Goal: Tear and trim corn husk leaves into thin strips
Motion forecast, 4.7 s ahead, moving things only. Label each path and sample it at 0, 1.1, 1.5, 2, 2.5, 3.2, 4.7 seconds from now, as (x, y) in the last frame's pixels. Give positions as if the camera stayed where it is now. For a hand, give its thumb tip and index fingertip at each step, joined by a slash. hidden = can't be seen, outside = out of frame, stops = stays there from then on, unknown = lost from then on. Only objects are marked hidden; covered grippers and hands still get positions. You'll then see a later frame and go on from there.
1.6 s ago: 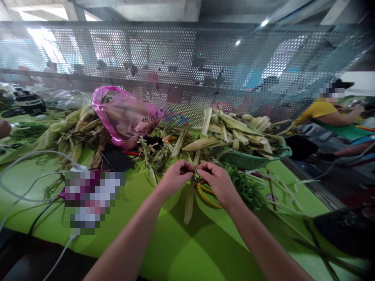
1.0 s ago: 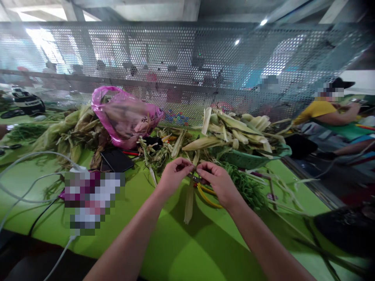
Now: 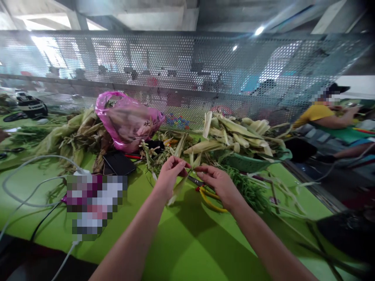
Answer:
pale green corn husk strip bundle: (189, 170) (196, 170) (196, 169) (194, 169) (179, 170) (173, 167) (176, 162)
red and yellow handled scissors: (206, 191) (206, 191) (206, 191) (206, 191) (206, 191) (206, 193) (191, 194)
left hand: (187, 162)/(184, 166) (195, 172)/(192, 171) (196, 172)/(194, 171) (195, 169)/(192, 172) (185, 165)/(183, 169) (177, 159)/(175, 163) (179, 159)/(178, 164)
right hand: (196, 173)/(196, 173) (195, 176)/(196, 174) (199, 175)/(199, 175) (200, 174)/(201, 174) (215, 170)/(212, 167) (223, 204)/(212, 189) (190, 188)/(186, 198)

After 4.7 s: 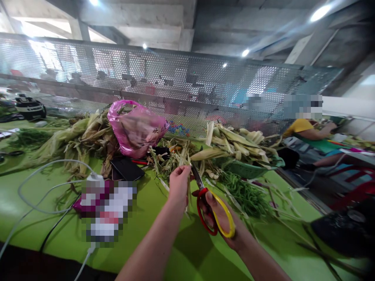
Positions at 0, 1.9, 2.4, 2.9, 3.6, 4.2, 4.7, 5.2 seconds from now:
pale green corn husk strip bundle: (188, 169) (208, 181) (208, 179) (205, 169) (216, 178) (203, 174) (212, 176) (215, 179)
red and yellow handled scissors: (206, 199) (225, 202) stops
left hand: (192, 166)/(189, 170) (205, 179)/(201, 179) (202, 179)/(201, 183) (204, 173)/(203, 180) (212, 185)/(211, 190) (206, 174)/(202, 177) (215, 180)/(209, 182) (219, 183)/(214, 184)

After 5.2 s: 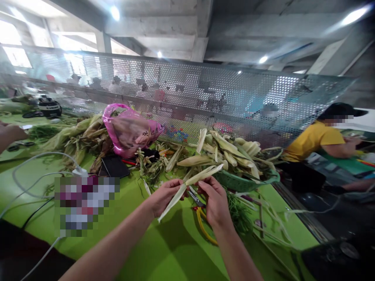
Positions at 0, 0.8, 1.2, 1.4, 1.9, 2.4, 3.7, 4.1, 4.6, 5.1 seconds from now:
left hand: (188, 188)/(186, 189) (187, 190)/(186, 189) (190, 192)/(187, 193) (191, 191)/(187, 192) (189, 186)/(185, 189) (188, 186)/(185, 191) (186, 185)/(185, 187) (184, 182)/(183, 185) (185, 187)/(185, 190) (186, 191)/(186, 194)
right hand: (199, 182)/(200, 182) (200, 179)/(199, 179) (189, 185)/(194, 186) (194, 182)/(205, 188) (193, 182)/(199, 180) (190, 184)/(190, 179) (192, 181)/(196, 179) (205, 177)/(210, 176) (194, 181)/(196, 184) (185, 187)/(186, 188)

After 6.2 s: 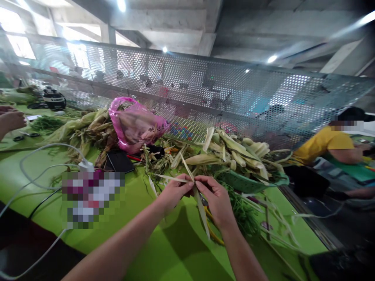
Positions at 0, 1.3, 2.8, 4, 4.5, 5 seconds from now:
pale green corn husk strip bundle: (195, 183) (190, 185) (192, 180) (188, 179) (192, 180) (192, 181)
left hand: (197, 182)/(193, 185) (193, 184)/(190, 188) (194, 182)/(194, 184) (187, 179)/(186, 183) (191, 189)/(196, 190) (196, 185)/(197, 188)
right hand: (198, 182)/(195, 180) (194, 189)/(190, 187) (195, 183)/(195, 182) (197, 182)/(197, 178) (196, 183)/(194, 179) (199, 180)/(198, 183)

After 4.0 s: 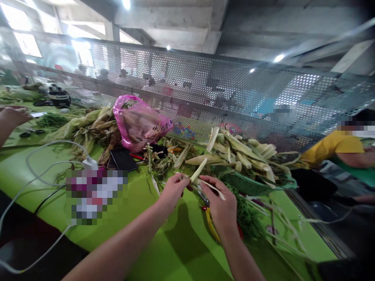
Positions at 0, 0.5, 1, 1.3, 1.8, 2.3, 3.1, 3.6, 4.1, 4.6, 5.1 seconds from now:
pale green corn husk strip bundle: (193, 180) (197, 181) (197, 182) (203, 188) (193, 189) (195, 186) (192, 184) (187, 186) (188, 178) (188, 175) (192, 177)
left hand: (191, 180)/(190, 183) (196, 190)/(201, 191) (201, 186)/(202, 189) (203, 194)/(205, 196) (195, 190)/(193, 194) (198, 195)/(194, 197) (194, 197)/(191, 196) (194, 198)/(191, 199) (193, 176)/(187, 182) (190, 171)/(190, 175) (196, 179)/(196, 181)
right hand: (201, 183)/(202, 179) (201, 185)/(199, 180) (205, 181)/(202, 184) (207, 180)/(204, 181) (197, 191)/(196, 188) (199, 187)/(195, 188) (196, 190)/(192, 192) (195, 192)/(186, 187) (199, 186)/(199, 186) (192, 186)/(191, 182) (196, 186)/(195, 184)

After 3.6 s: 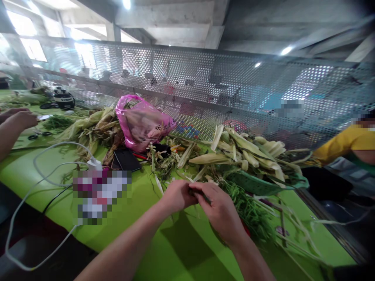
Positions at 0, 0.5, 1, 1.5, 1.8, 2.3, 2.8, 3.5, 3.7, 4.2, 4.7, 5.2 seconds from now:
pale green corn husk strip bundle: (191, 186) (192, 178) (192, 174) (196, 177) (195, 175) (191, 172) (195, 176) (203, 184) (198, 186) (211, 199) (204, 188) (197, 175)
left hand: (198, 198)/(195, 199) (197, 176)/(191, 182) (194, 170)/(194, 174) (201, 179)/(201, 181) (196, 176)/(193, 183) (190, 169)/(189, 176) (192, 170)/(189, 180) (203, 184)/(200, 194) (205, 193)/(205, 200) (220, 209)/(216, 217) (208, 185)/(209, 194) (201, 178)/(200, 180)
right hand: (199, 193)/(190, 187) (204, 186)/(204, 186) (197, 187)/(195, 182) (201, 186)/(199, 184) (200, 188)/(198, 187) (199, 191)/(199, 186) (209, 180)/(206, 181) (213, 180)/(215, 186) (204, 186)/(203, 186) (213, 180)/(214, 181) (212, 181)/(213, 177) (201, 185)/(204, 186)

